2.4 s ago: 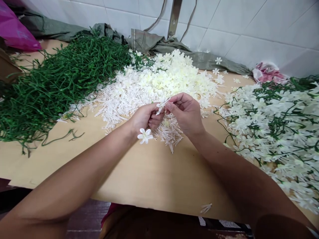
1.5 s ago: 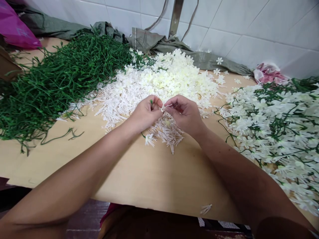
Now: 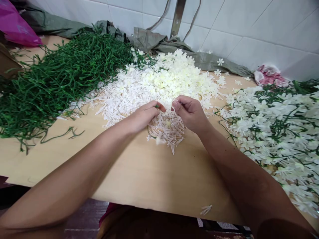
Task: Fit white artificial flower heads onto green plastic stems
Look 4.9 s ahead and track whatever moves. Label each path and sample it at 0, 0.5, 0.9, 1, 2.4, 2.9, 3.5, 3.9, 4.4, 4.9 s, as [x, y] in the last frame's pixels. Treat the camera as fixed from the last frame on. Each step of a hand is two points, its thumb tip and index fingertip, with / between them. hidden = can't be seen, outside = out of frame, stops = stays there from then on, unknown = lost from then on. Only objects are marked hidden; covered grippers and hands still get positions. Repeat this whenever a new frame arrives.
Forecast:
green plastic stem with white blossom: [151, 123] [152, 127] [152, 126] [152, 126] [156, 128] [157, 125] [157, 125] [160, 124] stops
white artificial flower head: [172, 108] [168, 113] [166, 113] [166, 112] [166, 112] [168, 110] [167, 110] [169, 108] stops
left hand: [160, 113]/[166, 113] [165, 113]/[166, 124] [162, 116]/[160, 126] [161, 115]/[160, 124] [160, 119]/[158, 125] [166, 110]/[164, 117] [164, 111]/[159, 120] [166, 108]/[161, 119] [166, 110]/[160, 121] [169, 108]/[164, 120]
right hand: [170, 103]/[175, 113] [165, 108]/[171, 120] [165, 110]/[174, 118] [166, 110]/[174, 119] [159, 119]/[171, 123] [167, 108]/[171, 116] [163, 109]/[169, 118] [167, 107]/[169, 115] [165, 113]/[169, 120] [165, 114]/[173, 119]

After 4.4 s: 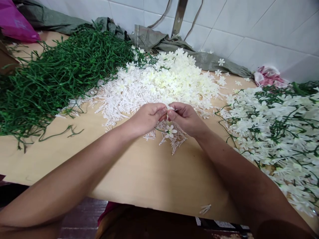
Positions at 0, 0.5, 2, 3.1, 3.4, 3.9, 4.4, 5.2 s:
left hand: [167, 110]/[160, 120] [170, 107]/[165, 119] [165, 107]/[160, 116] [163, 107]/[163, 115] [163, 111]/[161, 117] [168, 118]/[167, 121] [168, 118]/[167, 119] [165, 116]/[163, 118]
right hand: [166, 112]/[169, 119] [166, 114]/[173, 119] [162, 114]/[170, 114] [291, 123]/[287, 109] [172, 142]/[178, 134] [209, 206]/[213, 175] [179, 147]/[187, 128] [204, 116]/[207, 111]

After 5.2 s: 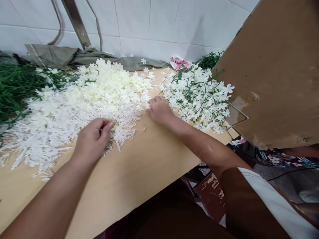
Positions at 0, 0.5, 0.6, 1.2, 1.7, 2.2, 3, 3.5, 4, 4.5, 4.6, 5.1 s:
white artificial flower head: hidden hidden hidden hidden hidden [153, 95] [148, 98] [136, 111] [132, 114] stops
left hand: [111, 126]/[110, 129] [109, 127]/[102, 125] [108, 127]/[102, 125] [109, 126]/[108, 120] [106, 125]/[109, 123] [104, 124]/[107, 122] [144, 102]/[143, 104] [133, 109]/[130, 110] [131, 117]/[129, 115] stops
right hand: [148, 109]/[149, 104] [148, 108]/[148, 108] [149, 109]/[149, 110] [135, 109]/[130, 107] [139, 100]/[146, 107] [149, 97]/[153, 96] [147, 99]/[151, 98] [135, 115]/[140, 113] [132, 113]/[139, 113] [132, 113]/[138, 114] [133, 113]/[139, 116] [133, 114]/[139, 117]

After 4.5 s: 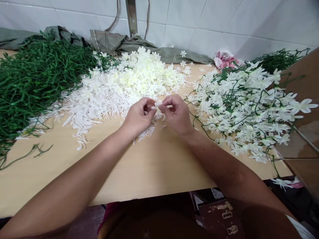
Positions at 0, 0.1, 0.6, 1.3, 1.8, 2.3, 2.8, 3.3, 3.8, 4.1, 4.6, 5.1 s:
white artificial flower head: [157, 107] [158, 106] [158, 107] [157, 107] [157, 108] [155, 111] [158, 110] [155, 112] [157, 118] [154, 122] [154, 122] [153, 115]
green plastic stem: hidden hidden hidden hidden hidden hidden hidden hidden hidden hidden [12, 113] [145, 123]
left hand: [155, 110]/[155, 107] [155, 111]/[155, 107] [156, 111]/[157, 106] [155, 111]/[155, 105] [157, 112]/[156, 105] [155, 109]/[153, 109] [158, 111]/[155, 113] [154, 111]/[150, 120] [59, 111]/[54, 114] [41, 119]/[31, 116] [4, 86]/[10, 93] [146, 113]/[147, 120]
right hand: [158, 105]/[164, 108] [159, 106]/[164, 110] [158, 107]/[163, 111] [155, 107]/[162, 110] [154, 109]/[161, 111] [153, 109]/[161, 110] [157, 112]/[162, 112] [148, 120]/[156, 112] [153, 117]/[159, 118] [151, 121]/[156, 124] [149, 121]/[156, 123] [152, 112]/[158, 118]

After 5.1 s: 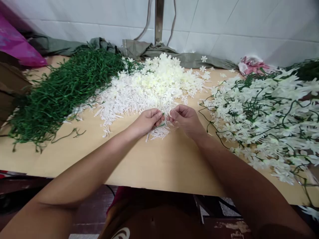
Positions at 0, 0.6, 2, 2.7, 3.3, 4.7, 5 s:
white artificial flower head: [169, 115] [165, 117] [165, 121] [166, 120] [164, 119] [132, 105] [132, 103]
green plastic stem: [160, 121] [159, 124] [159, 127] [159, 126] [159, 129] [136, 111] [135, 109]
left hand: [162, 113]/[163, 119] [163, 116]/[162, 123] [165, 118]/[161, 124] [166, 115]/[160, 125] [167, 116]/[157, 126] [143, 103]/[140, 105] [141, 101]/[140, 104]
right hand: [169, 111]/[173, 118] [164, 114]/[173, 120] [159, 120]/[169, 124] [163, 115]/[171, 121] [160, 116]/[169, 121] [177, 130]/[172, 133] [176, 127]/[171, 130]

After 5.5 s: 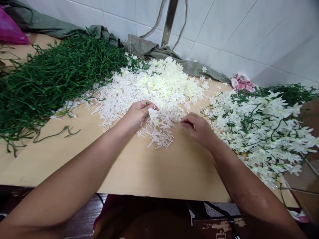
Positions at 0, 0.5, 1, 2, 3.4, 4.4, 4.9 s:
white artificial flower head: [154, 115] [156, 118] [157, 120] [159, 122] [160, 123] [157, 132] [158, 130]
green plastic stem: [149, 112] [151, 113] [151, 115] [155, 117] [152, 115] [155, 118] [155, 119]
white artificial flower head: hidden [176, 101] [171, 105] [169, 111] [162, 113] [165, 113] [164, 115]
left hand: [155, 107]/[156, 109] [157, 108]/[158, 114] [157, 109]/[159, 115] [162, 113]/[159, 117] [161, 111]/[158, 114] [166, 115]/[159, 119] [165, 117]/[161, 121]
right hand: [184, 122]/[181, 124] [177, 99]/[180, 102] [174, 108]/[168, 102] [171, 110]/[172, 112] [164, 115]/[166, 116] [158, 123]/[165, 112] [162, 119]/[166, 122]

